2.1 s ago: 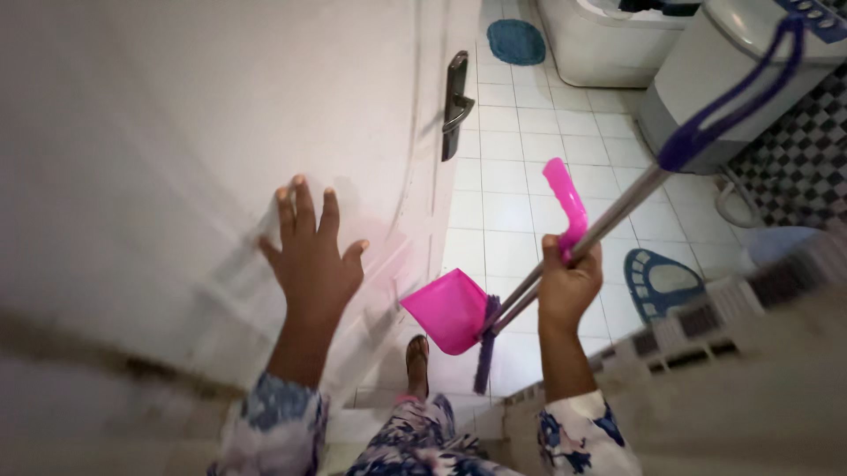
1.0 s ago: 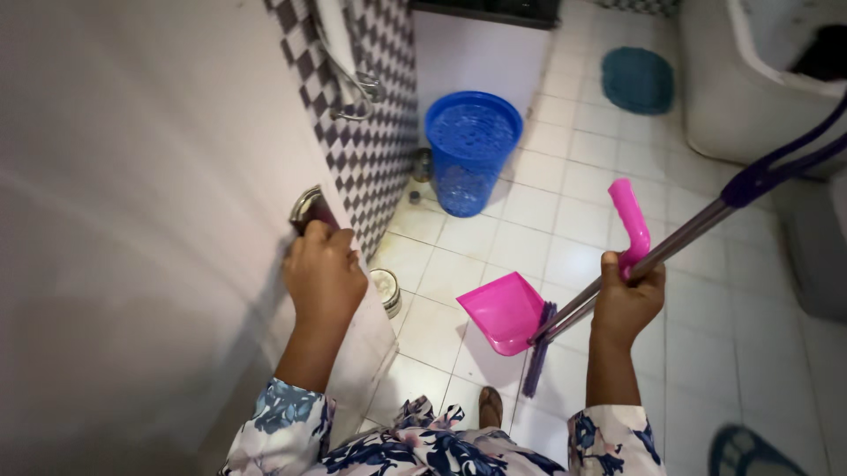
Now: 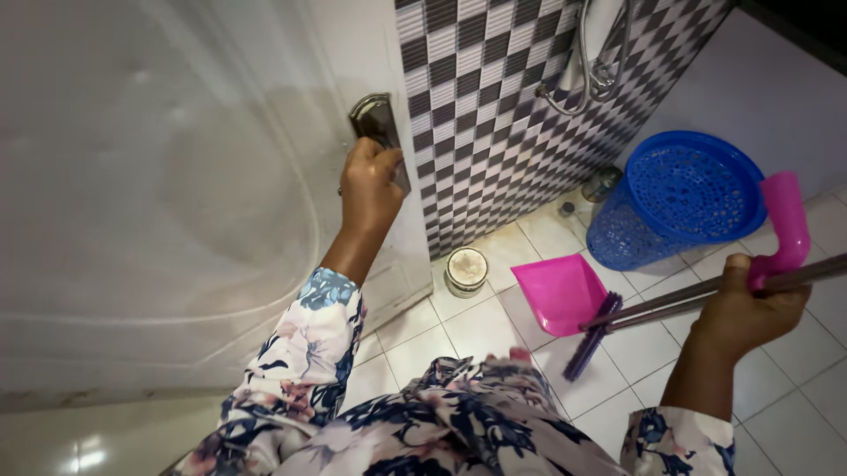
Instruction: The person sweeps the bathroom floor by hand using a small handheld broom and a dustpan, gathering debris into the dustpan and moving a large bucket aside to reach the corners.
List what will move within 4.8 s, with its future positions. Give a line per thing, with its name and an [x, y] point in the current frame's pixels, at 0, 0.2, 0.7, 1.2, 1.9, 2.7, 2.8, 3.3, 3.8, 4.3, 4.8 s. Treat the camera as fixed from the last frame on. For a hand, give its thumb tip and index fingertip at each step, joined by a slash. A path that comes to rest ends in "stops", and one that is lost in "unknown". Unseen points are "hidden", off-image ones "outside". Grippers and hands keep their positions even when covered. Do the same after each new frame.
white door with metal handle: [212, 192] [192, 201] [218, 177] [240, 174] [353, 264] hidden hidden hidden hidden hidden hidden
pink long-handled dustpan: [562, 292] [555, 275] [588, 294] [581, 298] [586, 285] [714, 294] [731, 289] [744, 257] [810, 203] outside outside
purple broom with metal shaft: [721, 288] [704, 274] [722, 299] [742, 330] [752, 274] outside outside outside outside outside outside
left hand: [389, 167]/[401, 152] [372, 169]/[383, 151] [388, 158]/[399, 142] [382, 175]/[391, 163] [333, 213]/[328, 197] [845, 184]/[818, 207] outside/[828, 200] [845, 213]/[832, 223] outside outside outside
right hand: [731, 273]/[756, 269] [737, 250]/[755, 249] [776, 257]/[793, 262] [773, 313]/[797, 318] [705, 261]/[713, 269] [811, 246]/[835, 246] [841, 238]/outside outside outside outside outside

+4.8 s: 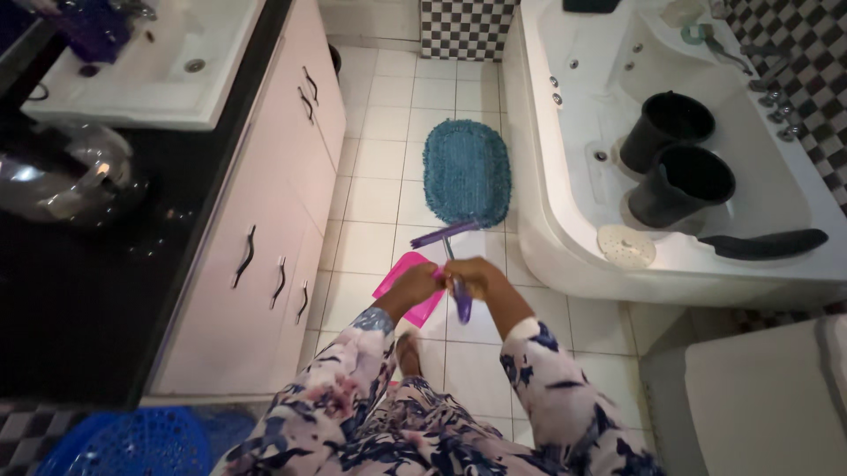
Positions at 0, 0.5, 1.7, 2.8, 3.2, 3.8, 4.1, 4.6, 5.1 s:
pink long-handled dustpan: [408, 284] [415, 255] [420, 108] [446, 63] [444, 64] [441, 67] [442, 69] [444, 46] [437, 39]
purple broom with metal shaft: [450, 255] [452, 148] [440, 99] [422, 75] [420, 86] [417, 91] [417, 92] [422, 64] [419, 50]
shaggy teal bath mat: [466, 173] [466, 173] [466, 173] [466, 173] [466, 173] [472, 202] [471, 201] [476, 158] [496, 131]
left hand: [449, 284]/[438, 280] [388, 166]/[389, 193] [401, 122]/[398, 127] [422, 75]/[423, 75] [415, 82]/[423, 83] [411, 87]/[420, 91] [411, 87]/[419, 89] [412, 58]/[421, 63] [413, 45]/[412, 46]
right hand: [444, 269]/[446, 275] [464, 205]/[468, 206] [436, 107]/[436, 107] [454, 102]/[448, 106] [459, 167]/[457, 172] [466, 196]/[472, 202] [475, 198]/[483, 204] [485, 133]/[497, 133] [513, 52]/[517, 44]

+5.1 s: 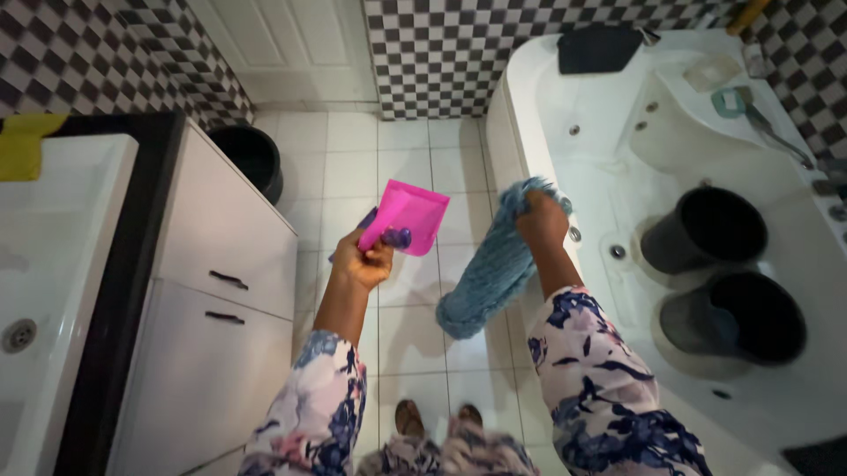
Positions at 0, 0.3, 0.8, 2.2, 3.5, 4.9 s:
pink long-handled dustpan: [410, 217] [420, 218] [431, 191] [417, 158] [399, 151] [415, 111]
purple broom with metal shaft: [384, 237] [392, 233] [393, 203] [409, 181] [458, 147] [465, 116]
shaggy teal bath mat: [498, 262] [517, 269] [565, 265] stops
left hand: [374, 230]/[373, 233] [384, 228]/[378, 235] [408, 207]/[412, 206] [421, 196]/[423, 197] [379, 152]/[380, 153] [396, 86]/[390, 94]
right hand: [524, 213]/[528, 198] [578, 202]/[582, 195] [550, 163]/[539, 172] [415, 203]/[420, 206] [452, 192]/[455, 196] [459, 139]/[459, 141]

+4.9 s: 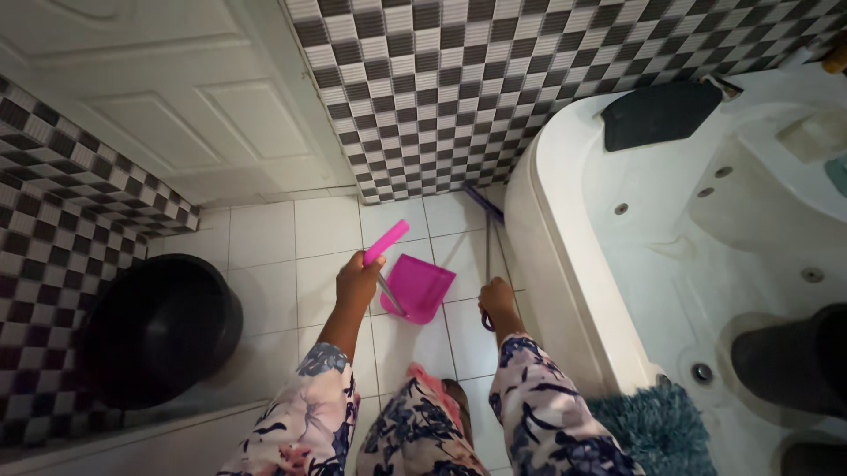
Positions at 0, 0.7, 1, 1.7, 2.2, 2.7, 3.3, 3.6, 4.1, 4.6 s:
pink long-handled dustpan: [416, 288] [419, 284] [419, 282] [429, 294] [431, 294] [434, 300] [430, 318] [430, 319] [424, 339] [414, 342]
purple broom with metal shaft: [488, 251] [462, 261] [454, 301] [496, 229] [500, 277] [503, 295] [491, 267] [523, 296] [479, 366] [483, 371]
left hand: [383, 258]/[375, 263] [402, 254]/[388, 255] [405, 260]/[393, 258] [399, 280]/[386, 277] [402, 286]/[388, 281] [409, 291]/[394, 287] [398, 312]/[389, 304] [389, 323]/[378, 317] [395, 335]/[387, 324] [386, 337]/[378, 328]
right hand: [483, 285]/[482, 288] [467, 296]/[469, 300] [480, 358]/[482, 356] [501, 264]/[500, 257] [500, 320]/[499, 315] [505, 346]/[505, 347] [506, 304]/[504, 295] [531, 338]/[530, 332] [496, 427]/[499, 430] [495, 401]/[491, 400]

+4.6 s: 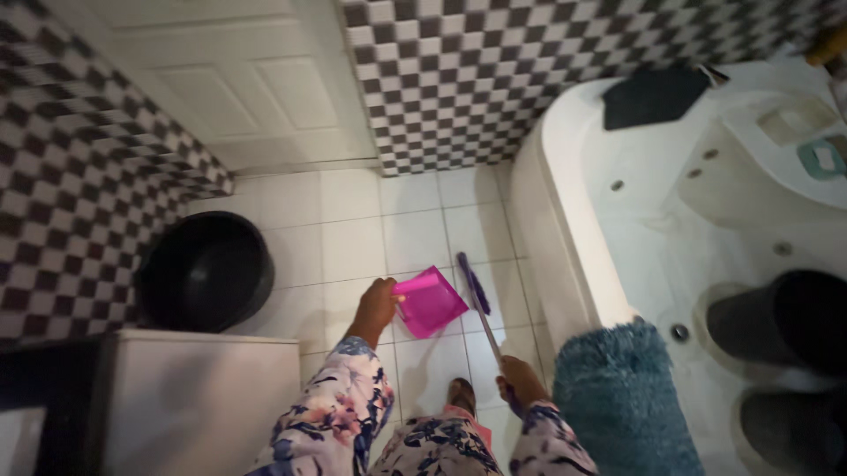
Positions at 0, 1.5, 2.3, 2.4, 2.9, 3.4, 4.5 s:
pink long-handled dustpan: [429, 301] [405, 267] [410, 273] [408, 271] [404, 279] [403, 281] [369, 263]
purple broom with metal shaft: [488, 332] [457, 210] [462, 247] [460, 256] [462, 260] [456, 252] [384, 181]
left hand: [403, 295]/[396, 288] [384, 290]/[375, 290] [381, 290]/[372, 289] [376, 288]/[369, 286] [374, 305]/[369, 295] [375, 304]/[368, 300] [352, 276]/[343, 279]
right hand: [499, 357]/[495, 358] [482, 242]/[483, 241] [483, 266]/[488, 270] [489, 262]/[492, 269] [490, 263]/[494, 270] [483, 267]/[486, 270] [401, 207]/[404, 205]

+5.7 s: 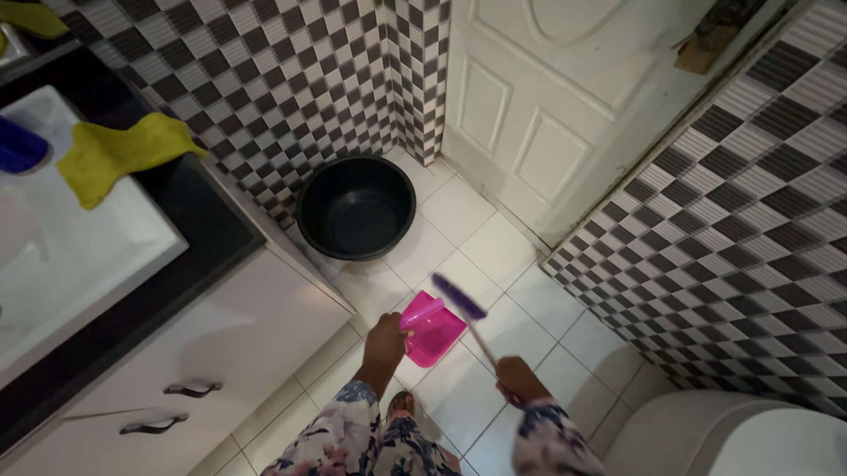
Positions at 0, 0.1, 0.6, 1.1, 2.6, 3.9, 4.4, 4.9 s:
pink long-handled dustpan: [430, 329] [430, 328] [429, 307] [432, 306] [452, 295] [476, 276] [460, 250] [459, 255]
purple broom with metal shaft: [482, 344] [479, 340] [480, 236] [476, 264] [504, 225] [486, 176] [476, 161] [490, 215]
left hand: [409, 333]/[400, 326] [405, 329]/[402, 324] [415, 311]/[404, 305] [428, 314]/[412, 313] [441, 320]/[439, 319] [490, 312]/[480, 315] [486, 279]/[477, 283] [480, 279]/[473, 279]
right hand: [500, 386]/[498, 383] [503, 385]/[502, 380] [481, 265]/[481, 265] [500, 295]/[499, 300] [545, 241]/[539, 246] [506, 193]/[507, 201] [492, 185]/[499, 189] [528, 220]/[528, 227]

